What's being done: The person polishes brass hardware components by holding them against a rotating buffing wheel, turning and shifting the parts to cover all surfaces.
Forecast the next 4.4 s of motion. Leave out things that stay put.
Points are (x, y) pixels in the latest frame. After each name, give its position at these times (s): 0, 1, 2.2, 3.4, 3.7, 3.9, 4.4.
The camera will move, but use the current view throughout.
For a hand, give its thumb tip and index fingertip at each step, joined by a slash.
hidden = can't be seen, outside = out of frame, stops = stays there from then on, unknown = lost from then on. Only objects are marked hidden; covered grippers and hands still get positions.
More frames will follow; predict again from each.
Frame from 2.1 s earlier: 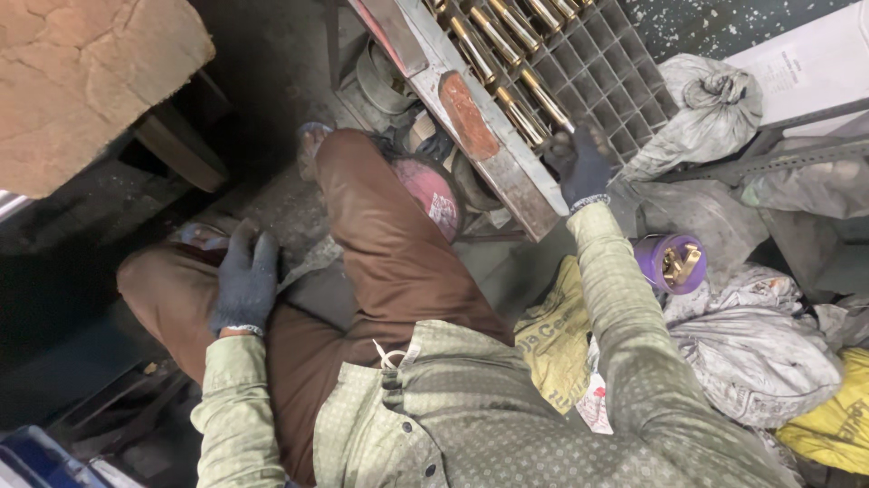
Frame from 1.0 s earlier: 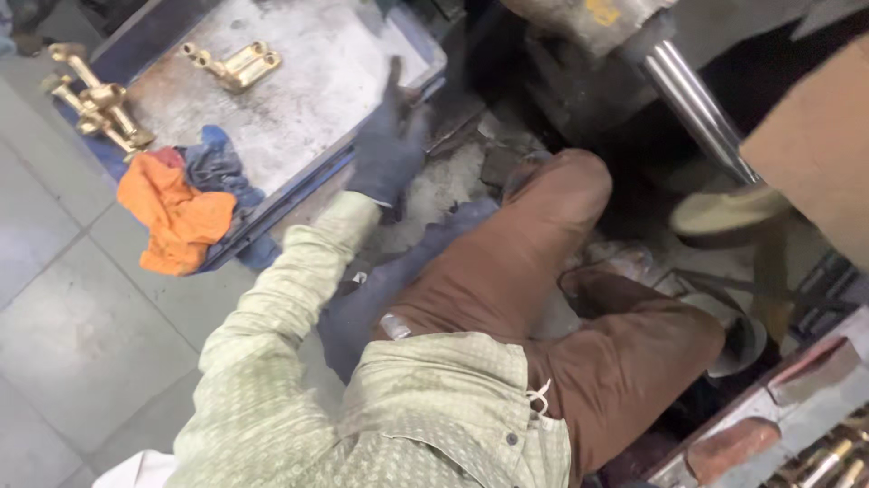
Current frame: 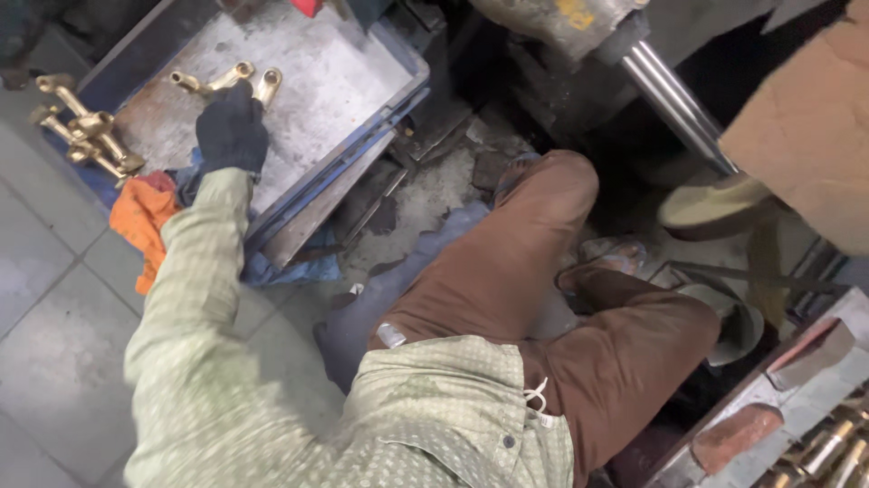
brass lever handle: (266, 88) (670, 265) (648, 334) (679, 243) (696, 250) stops
left hand: (258, 100)/(252, 92) (640, 167)/(654, 224) (629, 256)/(628, 276) (661, 201)/(655, 222) stops

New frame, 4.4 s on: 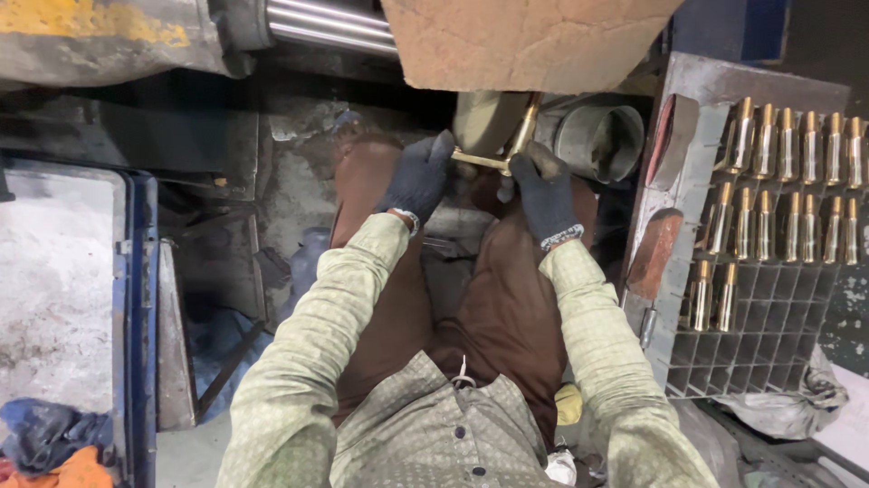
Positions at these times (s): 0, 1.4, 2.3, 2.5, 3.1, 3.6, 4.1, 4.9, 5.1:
brass lever handle: (502, 157) (503, 244) (478, 213) (481, 206) (489, 182) (482, 164) (478, 262) (478, 226) (483, 224)
left hand: (447, 135)/(463, 157) (463, 171)/(482, 177) (465, 152)/(474, 169) (466, 148)/(469, 165) (459, 151)/(455, 174) (458, 150)/(461, 160) (487, 254)/(476, 215) (466, 186)/(462, 152) (460, 178)/(465, 152)
right hand: (514, 158)/(509, 168) (513, 259)/(519, 235) (520, 200)/(494, 206) (524, 190)/(496, 199) (528, 161)/(497, 163) (510, 145)/(491, 155) (499, 241)/(472, 239) (422, 237)/(417, 239) (433, 228)/(428, 228)

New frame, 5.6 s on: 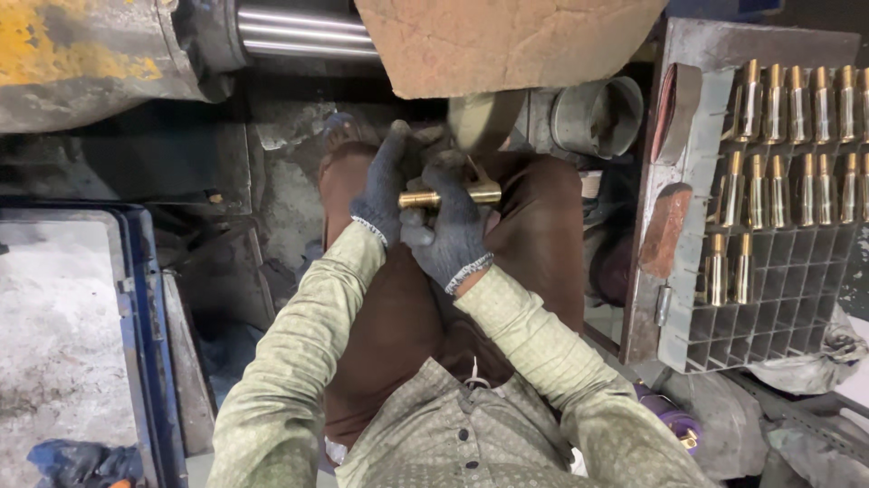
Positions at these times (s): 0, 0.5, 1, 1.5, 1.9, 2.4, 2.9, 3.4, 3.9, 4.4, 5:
brass lever handle: (474, 192) (468, 171) (474, 223) (504, 281) (496, 229) (463, 182) (470, 177) (455, 166) (495, 212) (477, 164) (464, 233)
left hand: (399, 124)/(441, 132) (387, 117)/(427, 130) (376, 142)/(424, 144) (413, 208)/(439, 197) (403, 177)/(448, 176) (398, 128)/(438, 128) (400, 133)/(437, 140) (393, 117)/(425, 120) (455, 191)/(472, 184) (449, 172)/(467, 178) (416, 175)/(454, 190)
right hand: (435, 174)/(423, 184) (425, 162)/(415, 153) (417, 245)/(408, 241) (442, 302)/(426, 292) (445, 269)/(446, 265) (438, 203)/(440, 205) (451, 221)/(463, 222) (433, 198)/(441, 191) (466, 234)/(478, 214) (473, 182)/(482, 173) (465, 281)/(461, 264)

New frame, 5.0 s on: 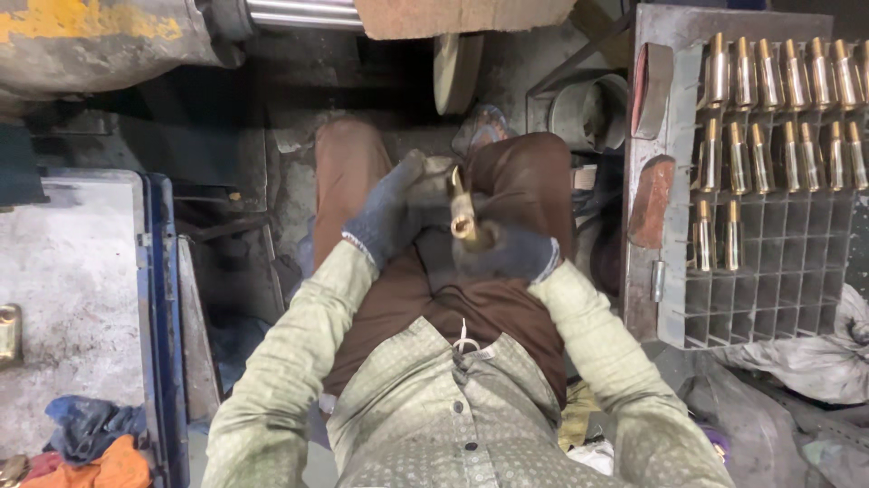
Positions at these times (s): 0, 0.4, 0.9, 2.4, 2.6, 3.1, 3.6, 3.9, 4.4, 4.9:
brass lever handle: (462, 211) (471, 180) (461, 135) (431, 191) (439, 190) (449, 191) (472, 150) (470, 154) (450, 140) (481, 167)
short steel rod: (657, 281) (657, 281) (657, 281) (651, 269) (620, 247) (511, 208) (517, 148) (508, 160) (490, 141) (531, 173)
left hand: (414, 156)/(451, 170) (385, 160)/(419, 157) (380, 137)/(401, 128) (417, 178)/(434, 172) (417, 170)/(435, 166) (414, 144)/(423, 141) (424, 116)/(437, 116) (418, 119)/(429, 118) (410, 107)/(420, 103) (435, 125)/(435, 104)
right hand: (464, 257)/(461, 245) (468, 216)/(469, 203) (455, 165)/(452, 160) (640, 264)/(645, 279) (625, 261)/(614, 256) (512, 214)/(504, 191) (507, 155)/(507, 136) (508, 158)/(502, 150) (502, 116)/(493, 139) (522, 176)/(523, 158)

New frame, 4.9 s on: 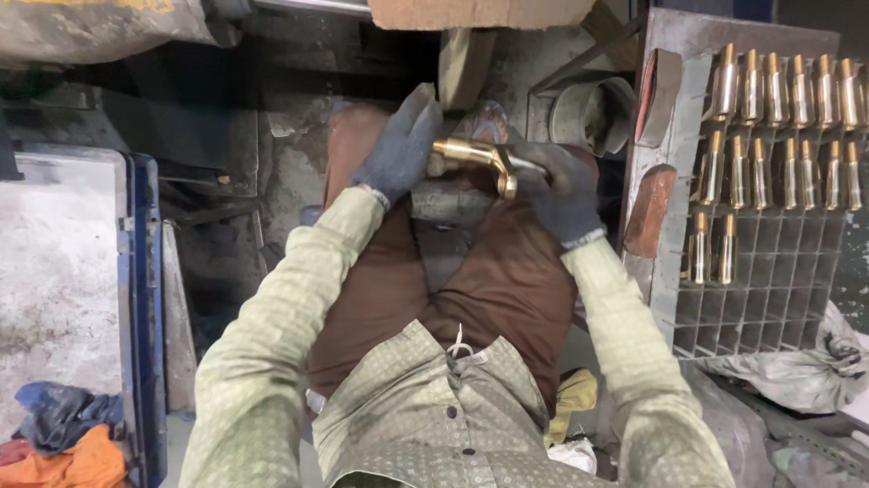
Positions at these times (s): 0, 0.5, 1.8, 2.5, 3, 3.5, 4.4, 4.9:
brass lever handle: (478, 156) (468, 132) (463, 133) (466, 136) (469, 136) (472, 137) (443, 124) (441, 138)
short steel rod: (528, 165) (511, 135) (498, 126) (480, 123) (480, 123) (481, 123) (500, 126) (476, 125)
left hand: (434, 109)/(435, 88) (415, 92)/(420, 81) (415, 96)/(419, 88) (410, 96)/(417, 92) (413, 96)/(421, 94) (413, 94)/(420, 93) (400, 87)/(403, 67) (392, 96)/(395, 88)
right hand: (519, 168)/(521, 149) (504, 141)/(502, 126) (497, 131)/(498, 125) (505, 124)/(504, 121) (500, 118)/(502, 125) (504, 115)/(499, 130) (487, 131)/(486, 123) (487, 121)/(488, 125)

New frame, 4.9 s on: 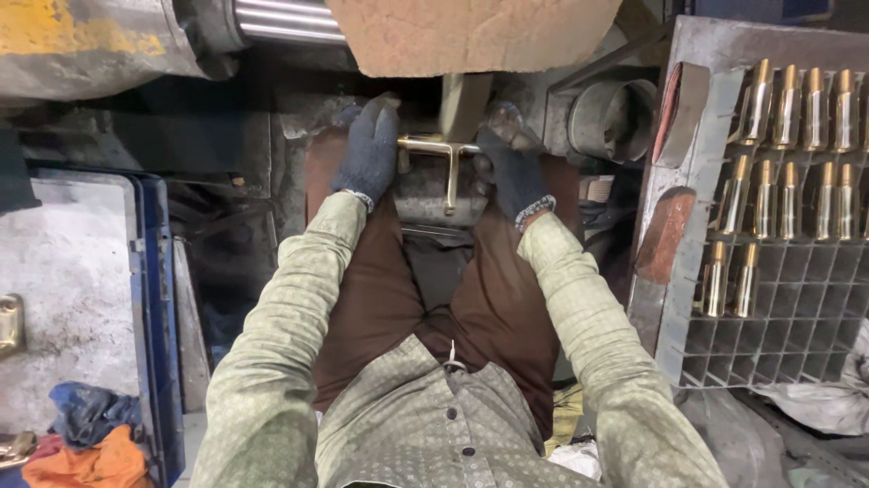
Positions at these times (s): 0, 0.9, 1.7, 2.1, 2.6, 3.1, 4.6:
brass lever handle: (441, 153) (476, 249) (801, 293) (760, 266) stops
brass lever handle: (9, 327) (9, 327) (9, 327) (9, 327) (9, 327) (9, 327) (535, 204)
short steel rod: (471, 148) (577, 292) (820, 342) (797, 335) (678, 308) hidden (647, 318)
left hand: (390, 114)/(394, 105) (473, 180)/(484, 168) (456, 193)/(458, 187) (471, 194)/(465, 180) (445, 192)/(442, 163) (191, 221)/(106, 208) (454, 185)/(460, 170)
right hand: (485, 139)/(486, 142) (545, 268)/(527, 280) (802, 345)/(796, 342) (782, 338)/(777, 336) (633, 291)/(644, 291) (542, 227)/(559, 213) (511, 225)/(522, 228)

